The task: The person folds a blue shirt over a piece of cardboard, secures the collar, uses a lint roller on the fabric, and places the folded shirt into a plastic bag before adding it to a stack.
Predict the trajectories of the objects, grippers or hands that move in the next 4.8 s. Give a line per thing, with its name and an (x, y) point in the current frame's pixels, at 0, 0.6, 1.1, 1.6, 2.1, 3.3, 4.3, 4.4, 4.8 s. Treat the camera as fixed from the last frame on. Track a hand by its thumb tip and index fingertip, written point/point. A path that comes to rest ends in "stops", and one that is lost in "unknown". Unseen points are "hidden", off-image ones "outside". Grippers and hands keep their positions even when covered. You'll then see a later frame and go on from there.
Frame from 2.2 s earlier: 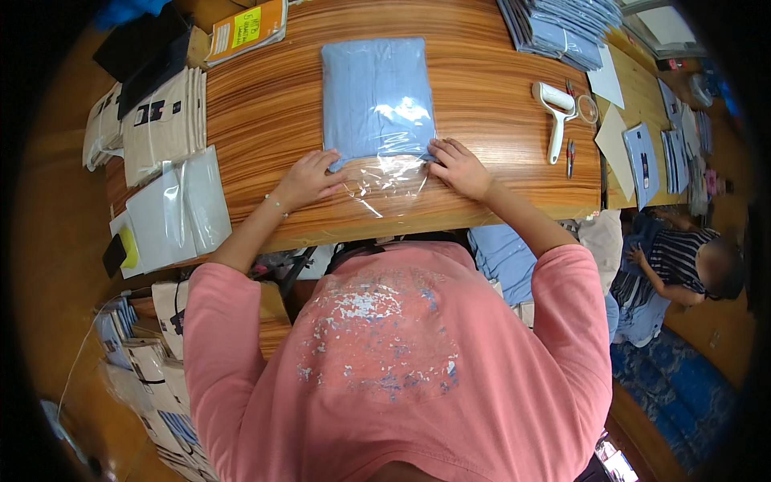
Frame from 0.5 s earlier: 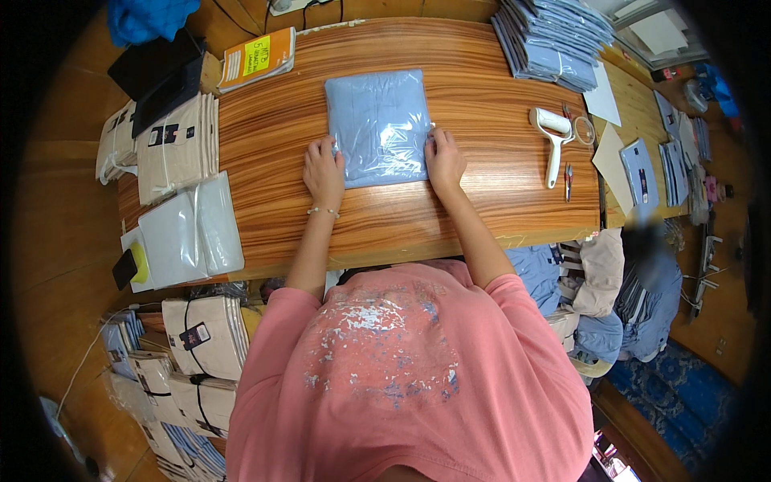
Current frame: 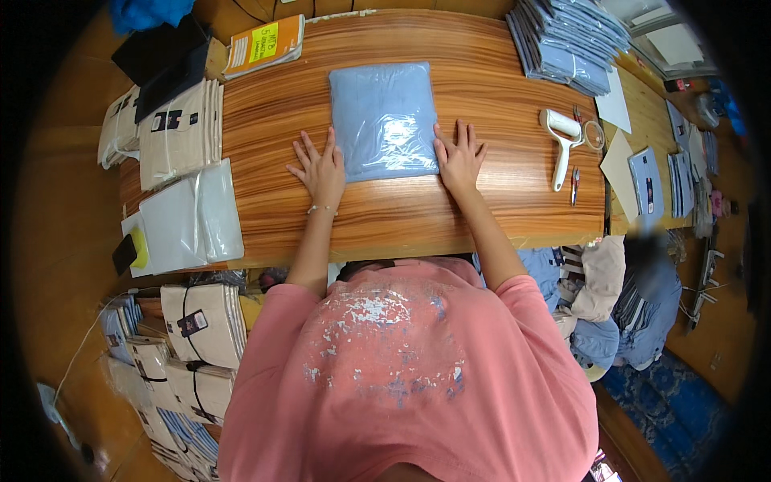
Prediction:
folded blue shirt in clear plastic bag: (383, 120) (374, 67) (381, 122) (380, 119) (382, 123) (509, 192) (497, 184) stops
stack of bagged blue shirts: (571, 31) (571, 31) (571, 31) (571, 31) (571, 31) (571, 31) (574, 16) (575, 8) (571, 0)
left hand: (336, 149)/(331, 131) (323, 76)/(298, 58) (375, 86)/(360, 70) (373, 90)/(362, 74) (369, 90)/(359, 76) (488, 169)/(497, 144) (465, 147)/(460, 127) stops
right hand: (436, 147)/(439, 128) (440, 67)/(445, 44) (384, 88)/(393, 68) (380, 92)/(388, 71) (375, 90)/(384, 74) (496, 221)/(515, 210) (573, 37)/(563, 33) (580, 23)/(567, 19) (587, 5)/(572, 4)

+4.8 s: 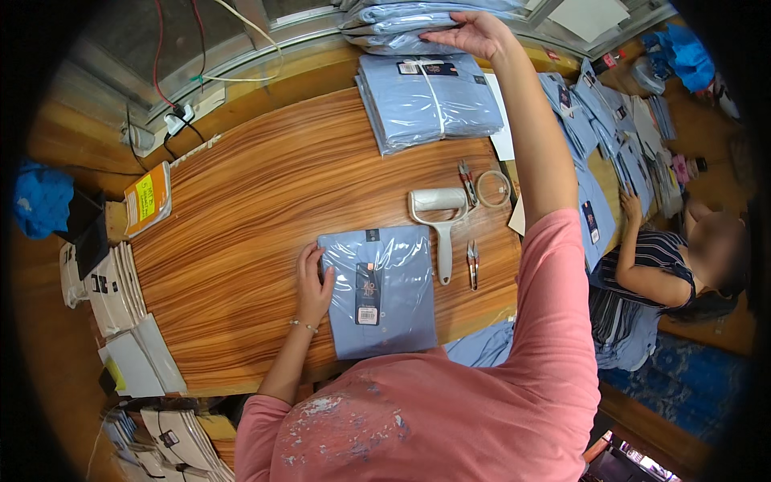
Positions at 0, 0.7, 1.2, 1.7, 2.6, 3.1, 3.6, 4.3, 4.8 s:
folded blue shirt in clear plastic bag: (379, 290) (381, 289) (380, 290) (381, 291) (384, 293) (385, 286) (367, 294) (447, 112) hidden
stack of bagged blue shirts: (424, 19) (434, 53) (437, 44) (445, 55) (430, 65) (426, 32) (431, 30) (430, 37) (422, 42)
left hand: (331, 267)/(322, 249) (333, 263)/(328, 247) (336, 263)/(329, 249) (333, 263)/(329, 249) (405, 187)/(407, 170) (422, 37)/(435, 58) (419, 34)/(435, 60) (418, 53)/(440, 75) (420, 114)/(430, 121)
right hand: (451, 14)/(435, 20) (452, 139)/(446, 137) (460, 59)/(453, 68) (464, 37)/(451, 49) (448, 56)/(431, 64) (416, 314)/(424, 288) (387, 301)/(384, 274) (435, 92)/(441, 87) (518, 115)/(536, 104)

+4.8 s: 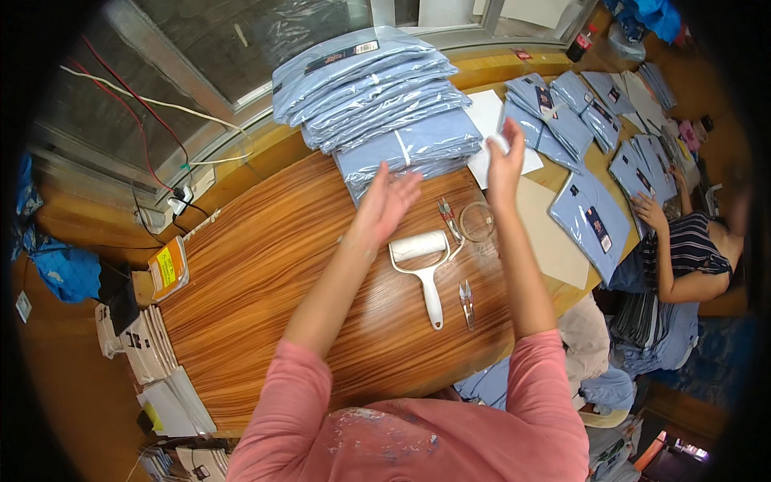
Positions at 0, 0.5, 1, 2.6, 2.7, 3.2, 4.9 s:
stack of bagged blue shirts: (367, 90) (370, 92) (394, 97) (377, 84) stops
left hand: (381, 165)/(399, 167) (288, 98)/(317, 95) (337, 234)/(311, 198) (152, 354)/(133, 359) (141, 348)/(123, 353) (95, 286)/(84, 274) (125, 291)/(114, 279)
right hand: (485, 137)/(504, 119) (450, 66)/(434, 77) (461, 136)/(486, 115) (252, 292)/(246, 277) (252, 290)/(245, 274) (259, 302)/(252, 283) (261, 299)/(250, 281)

